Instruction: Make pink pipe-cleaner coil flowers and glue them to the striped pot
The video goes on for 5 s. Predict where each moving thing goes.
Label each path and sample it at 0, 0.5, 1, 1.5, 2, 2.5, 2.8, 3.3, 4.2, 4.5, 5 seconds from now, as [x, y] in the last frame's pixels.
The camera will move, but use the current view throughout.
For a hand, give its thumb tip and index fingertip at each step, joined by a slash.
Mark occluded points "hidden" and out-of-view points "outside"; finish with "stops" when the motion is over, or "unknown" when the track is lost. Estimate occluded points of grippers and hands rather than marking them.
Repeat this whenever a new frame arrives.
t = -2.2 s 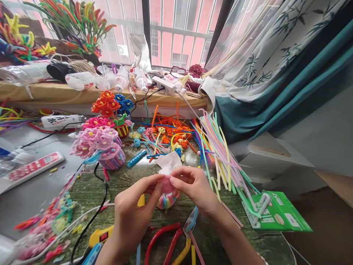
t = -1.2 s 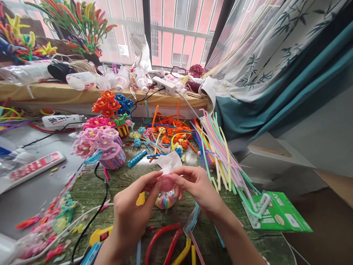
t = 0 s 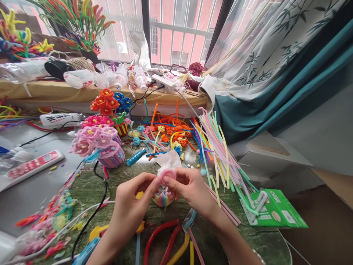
pink pipe-cleaner coil: [168, 177] [169, 180] [168, 183] [173, 196] [173, 201] [170, 193] [165, 193] [165, 196] [164, 198] [165, 197] [166, 191]
left hand: [162, 183]/[164, 186] [161, 182]/[162, 191] [160, 184]/[163, 195] [174, 200]/[169, 210] [171, 205]/[172, 213] [163, 200]/[161, 198] [159, 199]/[158, 194] [158, 200]/[162, 194] [157, 201]/[162, 196] [157, 200]/[164, 195] [158, 198]/[158, 190]
right hand: [161, 178]/[163, 188] [162, 179]/[177, 194] [161, 183]/[172, 195] [166, 202]/[174, 207] [168, 198]/[169, 205] [167, 185]/[166, 189] [162, 193]/[161, 196] [161, 193]/[161, 197] [158, 197]/[158, 200] [162, 194]/[161, 198] [165, 187]/[162, 192]

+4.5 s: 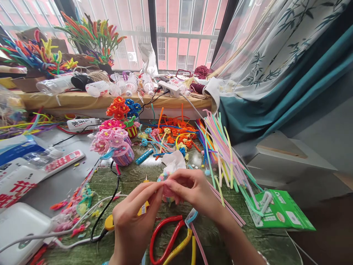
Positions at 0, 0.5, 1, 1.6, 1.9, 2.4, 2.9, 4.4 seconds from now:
left hand: [161, 192]/[166, 188] [162, 191]/[162, 183] [165, 192]/[168, 182] [163, 188]/[159, 184] [161, 187]/[158, 184] [161, 186]/[160, 183] [163, 189]/[161, 187] [163, 182]/[164, 181]
right hand: [164, 185]/[164, 190] [167, 179]/[165, 185] [165, 180]/[164, 184] [159, 191]/[163, 188] [159, 189]/[158, 178] [159, 192]/[159, 183] [158, 193]/[160, 189] [161, 186]/[162, 182]

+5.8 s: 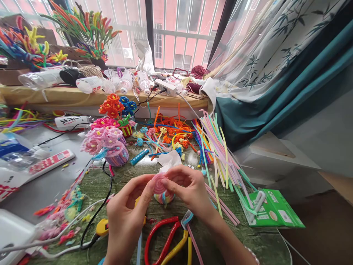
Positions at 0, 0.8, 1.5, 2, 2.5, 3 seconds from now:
pink pipe-cleaner coil: [159, 183] [158, 190] [159, 184] [158, 178] [162, 182] [163, 195]
left hand: [157, 184]/[156, 179] [157, 186]/[156, 185] [155, 186]/[153, 183] [157, 187]/[155, 185] [157, 185]/[157, 191] [155, 188]/[157, 190]
right hand: [160, 184]/[163, 179] [157, 187]/[155, 185] [155, 188]/[153, 187] [165, 186]/[156, 182] [157, 186]/[156, 184] [158, 187]/[162, 195]

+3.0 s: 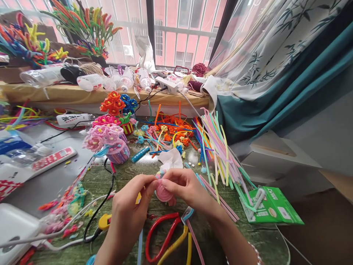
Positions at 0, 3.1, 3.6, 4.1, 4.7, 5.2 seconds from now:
pink pipe-cleaner coil: [163, 191] [161, 189] [162, 188] [163, 183] [160, 183] [158, 185]
yellow hot glue gun: [137, 200] hidden hidden [118, 215] [140, 214] [140, 214]
right hand: [159, 183]/[162, 191] [160, 182]/[158, 186] [159, 183]/[157, 185] [161, 178]/[158, 181] [159, 184]/[162, 173] [156, 189]/[160, 176]

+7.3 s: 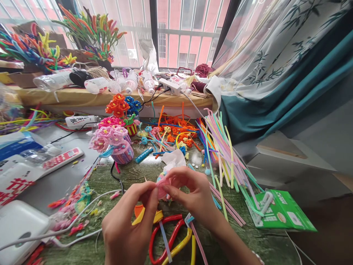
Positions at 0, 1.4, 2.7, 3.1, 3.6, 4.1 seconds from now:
right hand: [161, 188]/[163, 182] [163, 191]/[163, 184] [162, 195]/[163, 186] [162, 196]/[163, 183] [163, 190]/[164, 184] [163, 190]/[162, 190]

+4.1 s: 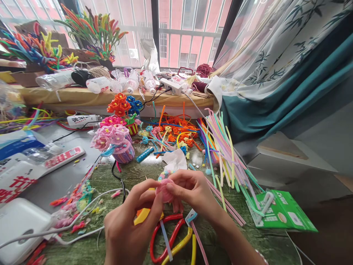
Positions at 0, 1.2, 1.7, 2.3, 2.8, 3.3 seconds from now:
pink pipe-cleaner coil: [166, 190] [165, 192] [164, 193] [164, 194] [164, 193] [163, 170]
left hand: [162, 194]/[159, 186] [161, 196]/[158, 187] [160, 195]/[158, 186] [161, 197]/[159, 189] [162, 195]/[159, 188] [162, 171]/[162, 166]
right hand: [165, 188]/[164, 189] [162, 194]/[162, 185] [162, 194]/[161, 184] [161, 196]/[160, 187] [161, 193]/[161, 187] [163, 169]/[162, 164]

